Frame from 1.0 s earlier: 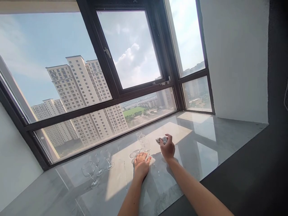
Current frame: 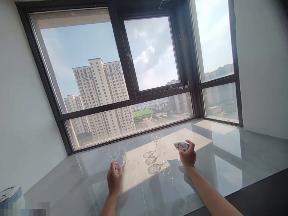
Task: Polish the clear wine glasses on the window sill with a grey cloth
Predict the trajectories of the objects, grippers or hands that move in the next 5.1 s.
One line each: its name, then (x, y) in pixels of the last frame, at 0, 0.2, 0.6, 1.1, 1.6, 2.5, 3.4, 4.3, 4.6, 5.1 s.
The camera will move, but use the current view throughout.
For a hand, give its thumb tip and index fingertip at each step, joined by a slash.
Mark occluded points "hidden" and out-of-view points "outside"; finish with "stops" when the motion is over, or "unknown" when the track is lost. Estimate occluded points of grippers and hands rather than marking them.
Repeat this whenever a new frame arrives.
grey cloth: (181, 146) (182, 147) (155, 169) (149, 175) (149, 176) (137, 179) (178, 156) stops
clear wine glass: (119, 162) (132, 162) (139, 165) (138, 170) (138, 170) (133, 169) (137, 158) (146, 143) stops
left hand: (117, 165)/(117, 161) (129, 166)/(129, 162) (134, 172)/(135, 171) (135, 180)/(135, 182) (135, 180)/(136, 182) (132, 182)/(136, 182) (141, 168)/(140, 164) (137, 155)/(138, 154) (120, 163)/(120, 161) (125, 160)/(121, 156)
right hand: (180, 144)/(185, 141) (182, 146)/(187, 143) (155, 169)/(158, 162) (151, 176)/(151, 168) (150, 176)/(150, 169) (140, 182)/(135, 176) (179, 155)/(180, 150) stops

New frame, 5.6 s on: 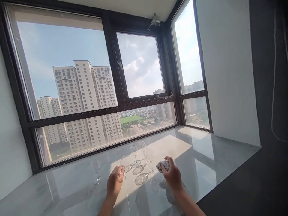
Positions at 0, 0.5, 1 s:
grey cloth: (163, 166) (145, 184) (156, 172)
clear wine glass: (126, 164) (138, 178) (142, 174)
left hand: (122, 171)/(124, 171) (134, 179)/(138, 181) (136, 178)/(140, 177)
right hand: (163, 165)/(164, 160) (149, 189)/(143, 182) (156, 171)/(157, 165)

